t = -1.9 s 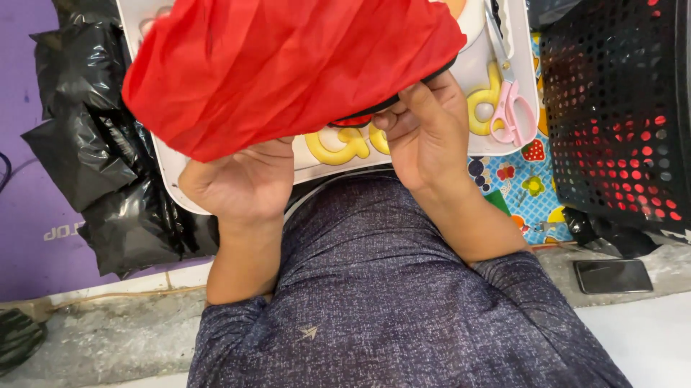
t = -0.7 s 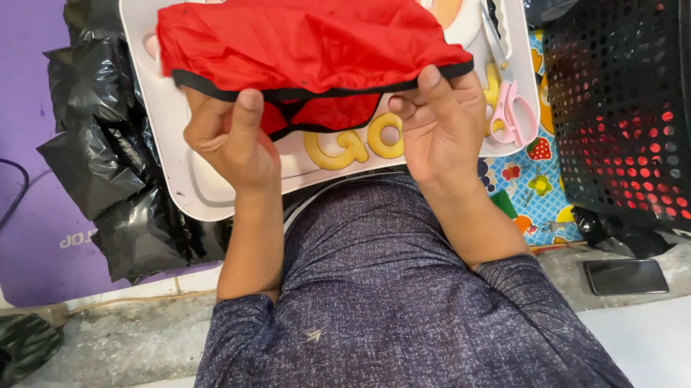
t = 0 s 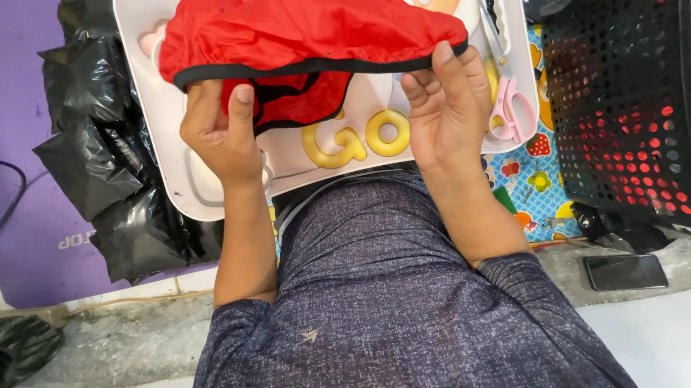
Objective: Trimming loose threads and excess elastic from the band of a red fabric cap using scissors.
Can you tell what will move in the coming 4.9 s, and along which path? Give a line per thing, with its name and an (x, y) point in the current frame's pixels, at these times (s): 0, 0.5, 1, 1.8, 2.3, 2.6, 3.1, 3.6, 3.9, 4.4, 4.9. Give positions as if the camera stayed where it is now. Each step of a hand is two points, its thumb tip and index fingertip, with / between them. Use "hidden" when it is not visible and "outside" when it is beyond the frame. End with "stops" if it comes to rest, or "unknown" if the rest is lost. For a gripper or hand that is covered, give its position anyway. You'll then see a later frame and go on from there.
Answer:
red fabric cap with black elastic band: (308, 45) (312, 57) (289, 60) (282, 67) (283, 64) (290, 67) (290, 64) (299, 69) (300, 69) (292, 68) (279, 73)
left hand: (244, 88)/(241, 76) (365, 147)/(328, 122) (300, 107)/(306, 92) (249, 111)/(282, 99) (272, 108)/(295, 92) (267, 120)/(319, 94) (253, 100)/(263, 78) (267, 99)/(301, 99) (232, 94)/(278, 88) (226, 94)/(287, 77) (228, 111)/(271, 67)
right hand: (443, 49)/(443, 42) (403, 75)/(410, 66) (392, 81)/(399, 88) (394, 84)/(410, 88) (395, 105)/(415, 99) (346, 125)/(350, 97) (412, 73)/(416, 67) (400, 89)/(400, 94) (429, 82)/(429, 83) (412, 86)/(415, 88) (391, 92)/(383, 85)

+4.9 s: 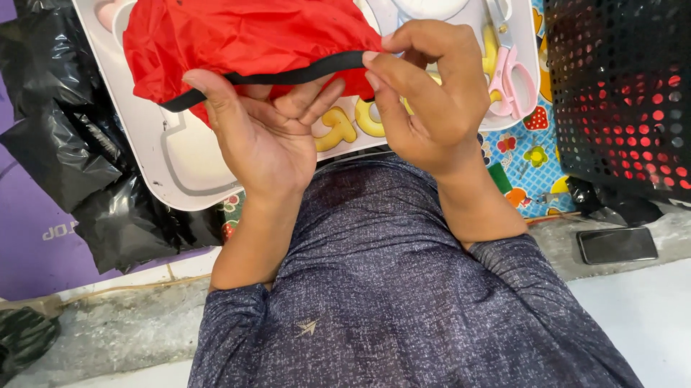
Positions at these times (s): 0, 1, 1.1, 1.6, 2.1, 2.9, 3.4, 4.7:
red fabric cap with black elastic band: (250, 45) (240, 50) (238, 52) (268, 52) (266, 57) (245, 54) (239, 56) (281, 57)
left hand: (197, 92)/(244, 39) (202, 94)/(253, 58) (213, 95)/(262, 55) (207, 82)/(242, 71) (277, 84)/(301, 77) (165, 73)/(200, 114) (230, 74)/(258, 106) (249, 69)/(296, 83)
right hand: (380, 66)/(372, 58) (367, 80)/(370, 68) (349, 86)/(358, 68) (423, 42)/(421, 44) (369, 67)/(356, 67) (452, 16)/(439, 12) (347, 69)/(349, 53) (407, 34)/(405, 11)

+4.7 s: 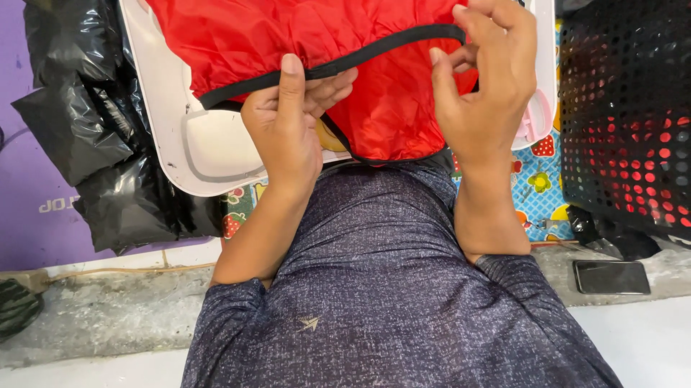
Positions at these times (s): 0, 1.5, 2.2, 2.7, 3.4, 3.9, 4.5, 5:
pink-handled scissors: (533, 92) (533, 92) (524, 71) (526, 72) (527, 77) (424, 113) (420, 108) (431, 100)
left hand: (293, 61)/(332, 80) (334, 72)/(340, 72) (291, 50)/(323, 48) (288, 50)/(324, 46) (294, 51)/(328, 47) (296, 56)/(333, 42) (296, 58)/(326, 60) (293, 59)/(326, 46)
right hand: (446, 47)/(449, 24) (383, 69)/(379, 76) (521, 88)/(537, 86) (522, 113)/(533, 102) (505, 138)/(513, 120) (421, 158)/(442, 142) (409, 142)/(449, 151) (426, 143)/(449, 153)

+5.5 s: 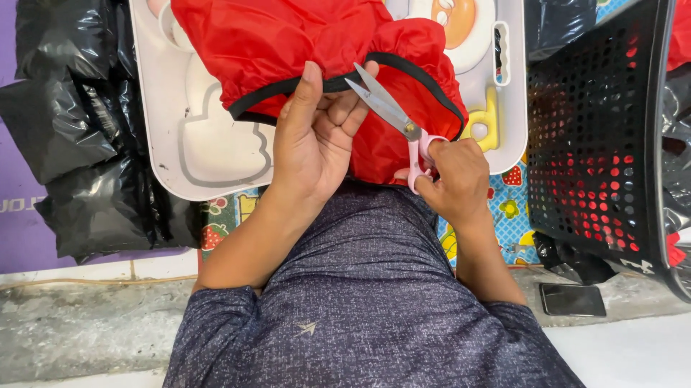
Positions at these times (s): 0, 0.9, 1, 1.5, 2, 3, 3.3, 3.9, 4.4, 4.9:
red fabric cap with black elastic band: (329, 71) (323, 75) (322, 75) (322, 78) (320, 78) (315, 75) (312, 75) (312, 74) (314, 68) (313, 65)
pink-handled scissors: (411, 130) (429, 126) (430, 124) (438, 118) (438, 119) (415, 128) (411, 126) (427, 129) (395, 137) (396, 135)
left hand: (311, 71)/(339, 75) (308, 70)/(338, 89) (309, 68)/(336, 90) (313, 69)/(338, 98) (314, 71)/(343, 92) (313, 67)/(305, 122) (308, 71)/(305, 123) (295, 71)/(329, 73) (306, 77)/(335, 65) (305, 73)/(332, 67)
right hand: (400, 162)/(438, 173) (421, 152)/(460, 158) (422, 152)/(460, 149) (477, 137)/(475, 146) (435, 149)/(474, 142) (413, 155)/(446, 161) (415, 151)/(442, 155) (401, 166)/(438, 171) (383, 173)/(410, 174) (398, 169)/(406, 160)

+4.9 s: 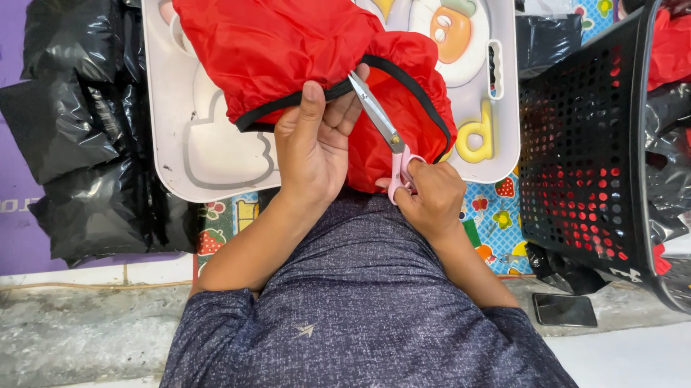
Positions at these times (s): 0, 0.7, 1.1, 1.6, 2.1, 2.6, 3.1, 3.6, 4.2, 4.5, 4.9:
red fabric cap with black elastic band: (322, 73) (318, 79) (326, 83) (332, 84) (340, 79) (359, 82) (356, 83) (358, 82) (364, 83) (362, 81) (356, 84)
pink-handled scissors: (396, 142) (488, 118) (485, 103) (482, 102) (495, 98) stops
left hand: (314, 80)/(339, 75) (335, 94)/(332, 98) (322, 97)/(340, 113) (325, 102)/(345, 106) (359, 119)/(361, 118) (362, 102)/(360, 95) (369, 115)/(354, 105) (346, 107)/(354, 109) (365, 114)/(360, 113) (363, 117)/(356, 115) (347, 116)/(341, 117)
right hand: (397, 175)/(405, 167) (482, 149)/(499, 139) (476, 139)/(498, 138) (487, 146)/(500, 139) (380, 113)/(388, 103) (380, 109)/(382, 114) (382, 101)/(380, 101) (391, 106)/(390, 106) (396, 94)/(394, 101) (368, 108)/(370, 111) (376, 107)/(377, 102)

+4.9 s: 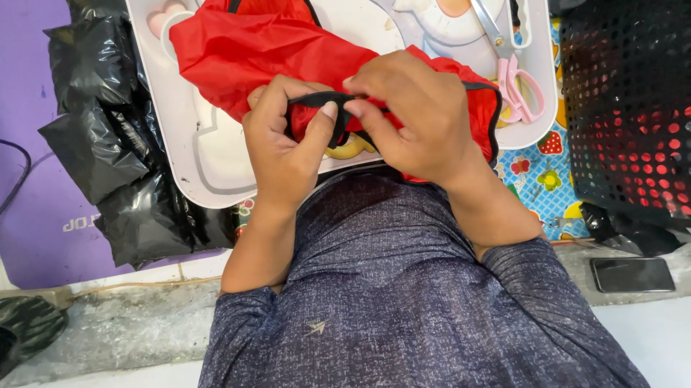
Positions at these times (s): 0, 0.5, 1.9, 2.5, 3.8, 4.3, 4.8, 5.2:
red fabric cap with black elastic band: (329, 70) (328, 73) (331, 83) (336, 82) (325, 81) stops
pink-handled scissors: (504, 52) (504, 52) (504, 52) (504, 50) (421, 115) (413, 113) (442, 105) (413, 113)
left hand: (329, 106)/(323, 108) (330, 107)/(323, 110) (300, 79)/(290, 90) (319, 81)/(317, 84) (317, 97)/(311, 91) stops
right hand: (353, 94)/(354, 87) (360, 84)/(362, 83) (531, 59)/(548, 63) (511, 99)/(520, 90) (439, 148)/(462, 135) (437, 138)/(459, 135) (439, 148)/(473, 131) (442, 138)/(461, 129)

